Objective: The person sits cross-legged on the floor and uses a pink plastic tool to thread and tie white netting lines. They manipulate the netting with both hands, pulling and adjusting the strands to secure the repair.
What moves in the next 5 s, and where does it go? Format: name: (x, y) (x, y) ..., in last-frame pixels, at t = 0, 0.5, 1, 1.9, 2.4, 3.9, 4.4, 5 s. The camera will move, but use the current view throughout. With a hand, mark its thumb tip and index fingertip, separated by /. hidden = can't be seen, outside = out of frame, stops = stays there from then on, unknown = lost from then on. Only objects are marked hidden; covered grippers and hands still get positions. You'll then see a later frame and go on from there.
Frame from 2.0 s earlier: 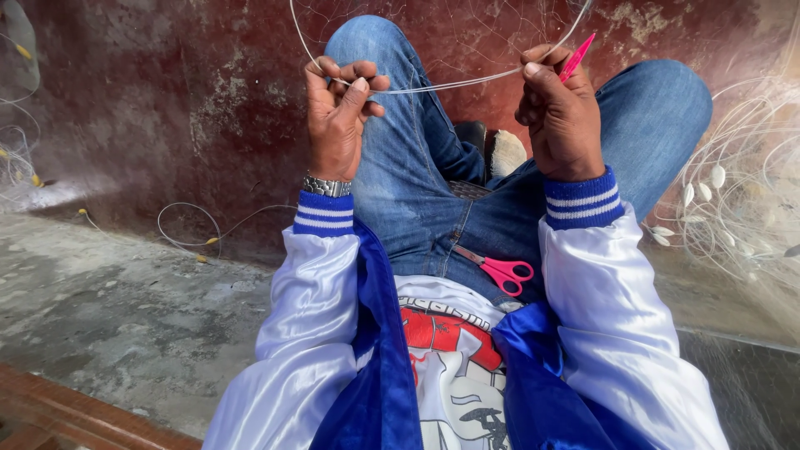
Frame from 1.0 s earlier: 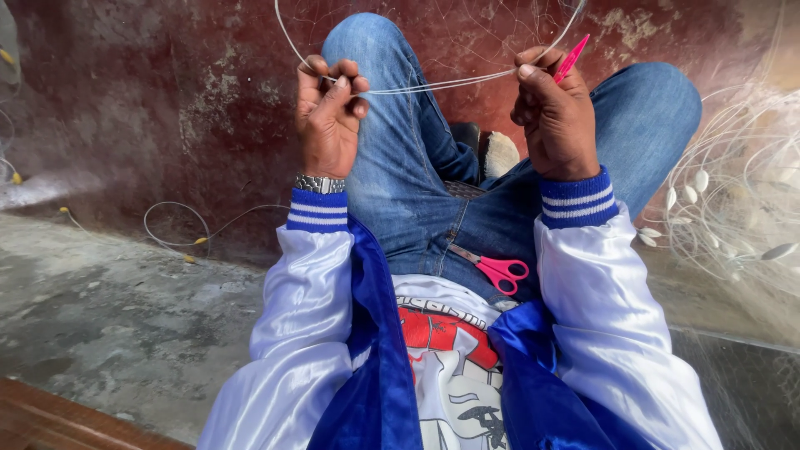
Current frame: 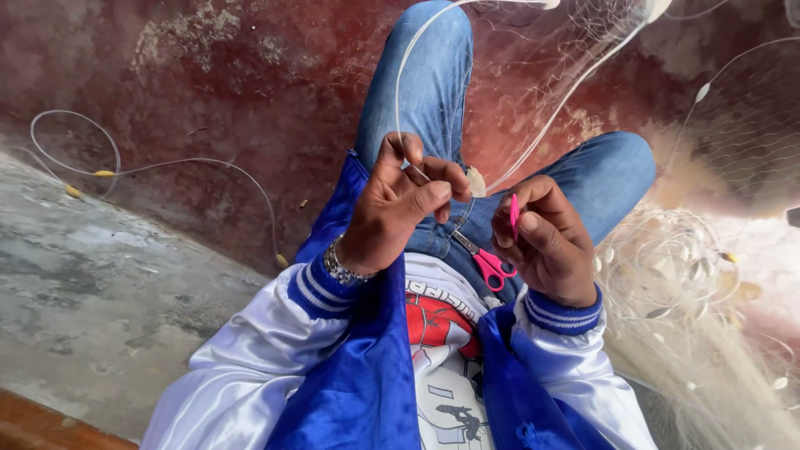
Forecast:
pink plastic netting needle: (515, 214) (487, 220) (461, 242) (474, 230) (473, 217) (591, 244) (524, 253) (535, 250)
fishing net with white float line: (492, 186) (498, 194) (498, 204) (479, 192) (475, 184) (459, 175) (492, 190) (489, 206)
left hand: (444, 186)/(418, 162) (462, 209)/(421, 182) (461, 206)/(429, 185) (444, 190)/(400, 168) (438, 182)/(394, 163) (425, 170)/(381, 160) (457, 195)/(411, 181) (451, 189)/(419, 181)
right hand: (523, 220)/(510, 207) (495, 232)/(506, 214) (473, 252)/(486, 241) (465, 243)/(472, 214) (478, 225)/(469, 208) (559, 216)/(551, 211) (471, 241)/(501, 199) (505, 220)/(505, 217)

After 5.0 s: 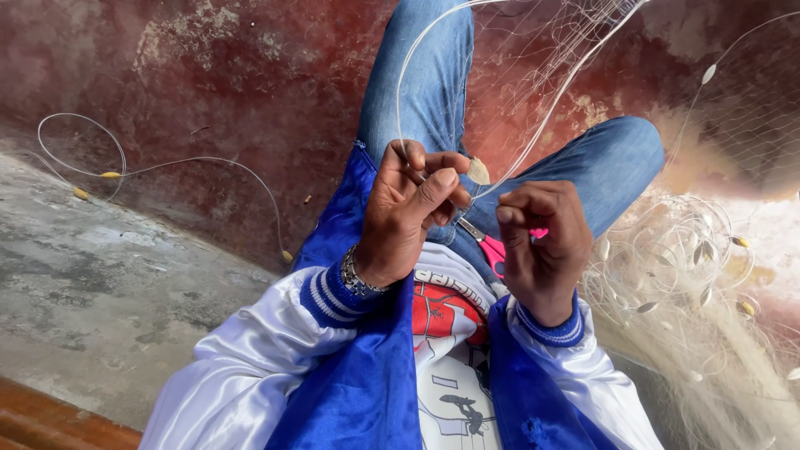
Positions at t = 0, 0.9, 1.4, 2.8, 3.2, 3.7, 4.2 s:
pink plastic netting needle: (538, 233) (541, 223) (536, 221) (461, 239) (501, 196) (489, 237) (437, 239)
fishing net with white float line: (490, 190) (487, 190) (486, 190) (473, 178) (477, 180) (470, 171) (451, 152)
left hand: (451, 174)/(419, 167) (460, 182)/(428, 169) (465, 187)/(432, 171) (447, 167)/(416, 163) (455, 171)/(421, 169) (449, 161)/(418, 161) (422, 143)/(395, 147)
right hand: (506, 203)/(507, 200) (508, 198)/(509, 196) (504, 198)/(505, 193) (462, 245)/(450, 249) (499, 211)/(490, 195) (549, 321)/(526, 290) (435, 240)/(423, 222)

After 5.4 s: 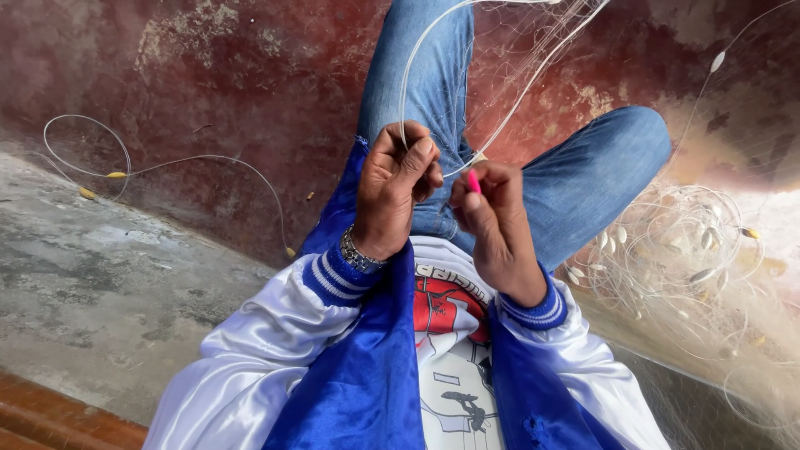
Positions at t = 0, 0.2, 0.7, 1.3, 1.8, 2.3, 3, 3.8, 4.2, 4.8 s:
pink plastic netting needle: (474, 183) (476, 169) (468, 173) (539, 228) (450, 226) (556, 235) (548, 161) (517, 212) (505, 215) (425, 323)
fishing net with white float line: (461, 169) (459, 169) (496, 150) (463, 165) (459, 161) (459, 161) (481, 196) (503, 195) (505, 190) (473, 178)
left hand: (427, 143)/(423, 137) (427, 141)/(424, 136) (436, 144)/(436, 140) (431, 146)/(420, 138) (424, 139)/(411, 132) (426, 139)/(415, 133) (432, 185)/(438, 184) (445, 203)/(446, 198) (454, 207)/(459, 204) (415, 160)/(421, 158)
right hand: (475, 199)/(466, 181) (471, 176)/(474, 170) (463, 176)/(472, 158) (537, 226)/(518, 219) (442, 230)/(434, 218) (525, 240)/(513, 238) (556, 164)/(555, 153) (543, 204)/(534, 197) (442, 238)/(446, 252) (440, 343)/(397, 326)

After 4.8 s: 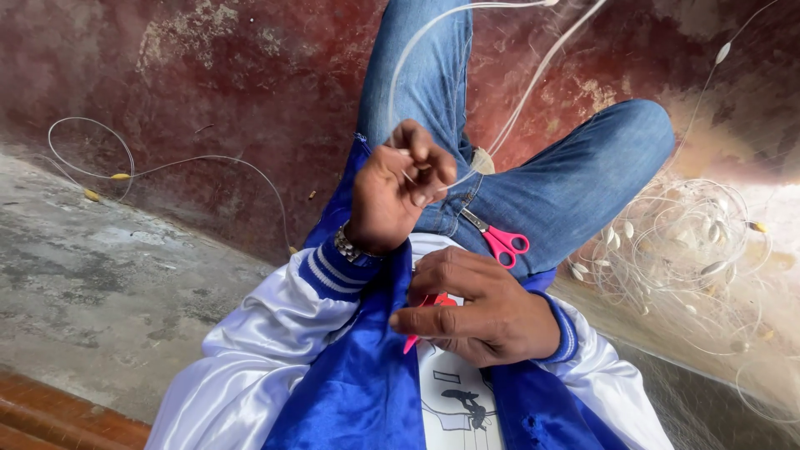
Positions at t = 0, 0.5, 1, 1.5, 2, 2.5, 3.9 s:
pink plastic netting needle: (421, 320) (438, 279) (491, 191) (497, 181) (491, 183) (492, 206) (562, 235)
fishing net with white float line: (470, 175) (492, 167) (501, 163) (500, 158) (502, 160) (495, 169) (469, 173)
left hand: (412, 158)/(418, 155) (461, 178)/(436, 161) (456, 172)/(434, 161) (463, 176)/(438, 164) (466, 180)/(440, 168) (470, 177)/(443, 170) (456, 159)/(419, 156)
right hand: (436, 341)/(394, 324) (438, 280)/(412, 275) (483, 194)/(493, 165) (493, 180)/(496, 166) (487, 183)/(492, 171) (482, 260)/(465, 214) (530, 222)/(520, 215)

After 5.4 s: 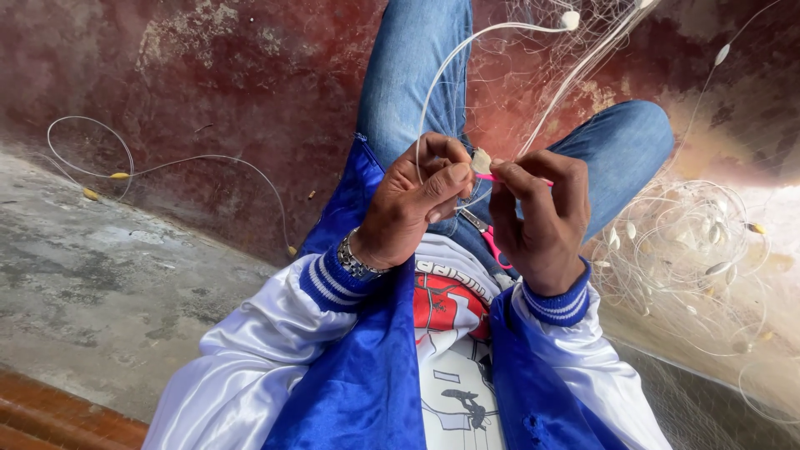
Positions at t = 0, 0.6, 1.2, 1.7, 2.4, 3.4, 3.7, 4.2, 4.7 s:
pink plastic netting needle: (500, 177) (613, 276) (504, 212) (711, 257) (679, 352) (565, 139) (576, 160) (568, 174) (591, 203)
fishing net with white float line: (476, 200) (483, 189) (464, 170) (459, 167) (454, 161) (474, 176) (481, 168) (482, 181) (500, 197)
left hand: (465, 168)/(465, 157) (468, 170)/(472, 161) (449, 143)/(453, 143) (433, 130)/(439, 136) (442, 133)/(438, 134) (408, 121)/(427, 123) (399, 112)/(414, 114) (405, 110)/(423, 105) (440, 116)/(457, 118)
right hand: (504, 175)/(496, 166) (641, 297)/(644, 285) (500, 214)/(498, 202) (721, 258)/(681, 233) (646, 356)/(596, 326) (553, 151)/(536, 142) (565, 157)/(550, 151) (549, 166)/(535, 164) (572, 194)/(555, 188)

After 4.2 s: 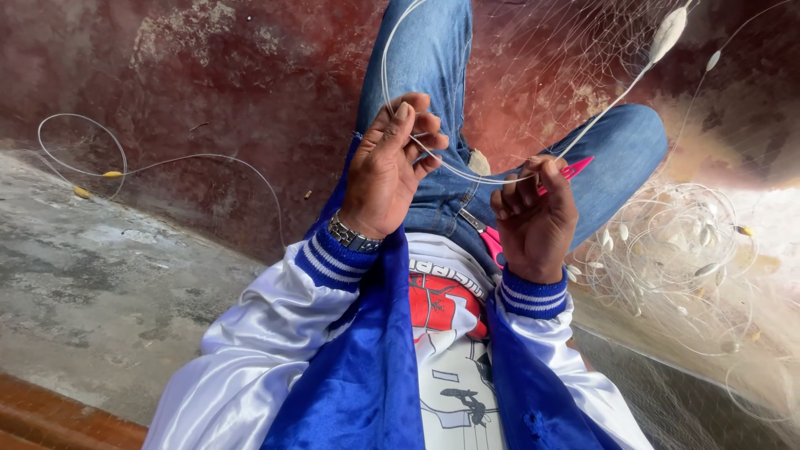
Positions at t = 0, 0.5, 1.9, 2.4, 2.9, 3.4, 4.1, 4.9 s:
pink plastic netting needle: (566, 174) (588, 203) (572, 248) (570, 248) (573, 248) (572, 245) stops
fishing net with white float line: (481, 180) (499, 197) (494, 226) (494, 206) (491, 199) (490, 196) (492, 212) (491, 212)
left hand: (406, 109)/(423, 104) (441, 115)/(458, 117) (501, 137)/(519, 155) (486, 112)/(508, 123) (472, 104)/(494, 118) (470, 99)/(493, 108) (468, 102)/(487, 125) (467, 98)/(482, 123)
right hand: (548, 166)/(534, 164) (570, 193)/(554, 188) (558, 243)/(540, 232) (556, 242)/(540, 233) (557, 237)/(542, 236) (556, 235)/(541, 234) (554, 235)/(538, 236) (549, 234)/(534, 233)

